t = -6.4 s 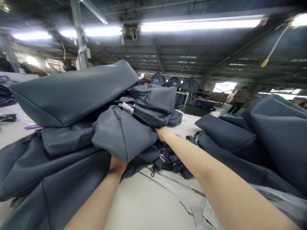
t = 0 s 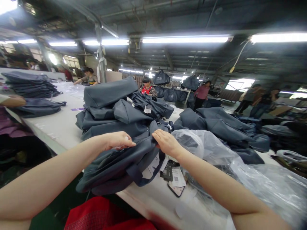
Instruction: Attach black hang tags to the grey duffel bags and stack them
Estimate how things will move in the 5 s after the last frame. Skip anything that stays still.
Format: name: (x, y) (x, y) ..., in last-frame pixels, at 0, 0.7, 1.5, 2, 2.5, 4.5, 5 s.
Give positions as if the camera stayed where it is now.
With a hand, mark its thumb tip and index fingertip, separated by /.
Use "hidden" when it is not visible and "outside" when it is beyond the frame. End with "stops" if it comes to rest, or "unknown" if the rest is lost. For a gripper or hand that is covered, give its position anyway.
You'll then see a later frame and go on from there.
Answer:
grey duffel bag: (122, 163) (125, 158) (129, 170) (129, 164) (135, 162) hidden hidden
crumpled white wrapper: hidden hidden hidden (96, 141) (129, 191) hidden hidden
left hand: (137, 145)/(128, 147) (97, 179)/(98, 162) (114, 155)/(116, 154) (106, 139)/(104, 133) (124, 186)/(131, 165) unknown
right hand: (155, 143)/(151, 137) (131, 178)/(118, 164) (147, 198)/(150, 198) (152, 189)/(153, 184) (125, 211)/(124, 176) (171, 132)/(169, 134) (163, 132)/(165, 130)

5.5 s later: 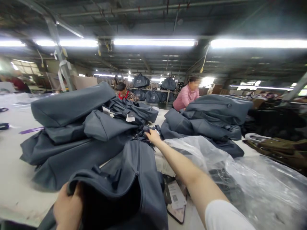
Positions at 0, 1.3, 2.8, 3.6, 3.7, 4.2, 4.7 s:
grey duffel bag: hidden (109, 226) outside (109, 227) (109, 228) (109, 229) (110, 223)
dark shoulder strap with metal clips: (148, 131) outside hidden outside outside outside outside
right hand: (146, 133)/(148, 133) outside outside outside outside outside outside

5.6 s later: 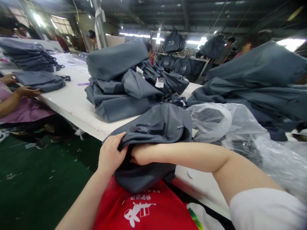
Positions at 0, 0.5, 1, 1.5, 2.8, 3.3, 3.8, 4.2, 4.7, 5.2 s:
grey duffel bag: (149, 144) (155, 143) (159, 150) (155, 150) (153, 133) (156, 128) (161, 121) (135, 115) (148, 136) (148, 136)
dark shoulder strap with metal clips: (132, 167) (137, 160) hidden hidden hidden hidden hidden hidden hidden hidden
black hang tag with white label: hidden hidden hidden hidden hidden hidden hidden (185, 139) (193, 143) (182, 151)
left hand: (128, 144)/(124, 132) (122, 131)/(117, 122) (180, 131)/(177, 127) (179, 129)/(177, 131) (146, 152)/(131, 129) unknown
right hand: (131, 162)/(134, 158) (152, 182)/(155, 174) (195, 125)/(190, 124) (185, 132)/(172, 119) (175, 102)/(178, 101) (210, 114)/(205, 113) (183, 141)/(180, 135) (192, 141)/(186, 136) (205, 145)/(199, 145) (187, 152)/(179, 150)

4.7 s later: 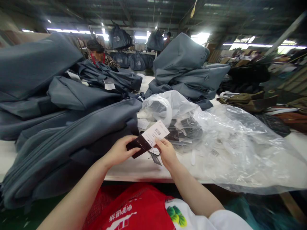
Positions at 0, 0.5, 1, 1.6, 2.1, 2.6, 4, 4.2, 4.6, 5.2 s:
black hang tag with white label: (146, 141) (138, 154) (134, 151) (141, 155) (139, 155) (137, 156) (137, 173) (132, 179) (138, 176) (118, 167)
left hand: (139, 148)/(140, 139) (140, 156)/(140, 153) (138, 148)/(135, 146) (142, 155)/(140, 151) (141, 152)/(140, 153) (141, 152)/(137, 153) (145, 149)/(145, 149) (143, 149)/(142, 151) (128, 165)/(130, 157) (127, 172)/(129, 147)
right hand: (155, 139)/(153, 140) (143, 152)/(137, 153) (145, 168)/(139, 168) (156, 145)/(148, 142) (147, 152)/(140, 145) (150, 148)/(148, 149) (146, 142)/(149, 151) (154, 138)/(159, 147) (155, 128)/(158, 134) (126, 129)/(120, 136)

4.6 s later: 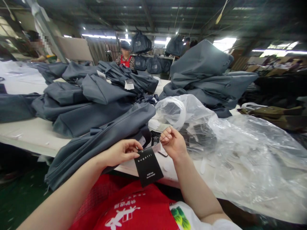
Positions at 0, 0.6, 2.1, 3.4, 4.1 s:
black hang tag with white label: (148, 167) (134, 154) (140, 149) (117, 166) (55, 180)
left hand: (141, 155)/(143, 149) (140, 161)/(143, 140) (146, 150)/(146, 140) (145, 151)/(144, 153) (74, 151)/(83, 155)
right hand: (169, 126)/(171, 133) (145, 122)/(139, 127) (143, 146)/(145, 154) (174, 131)/(167, 136) (100, 175)/(99, 171)

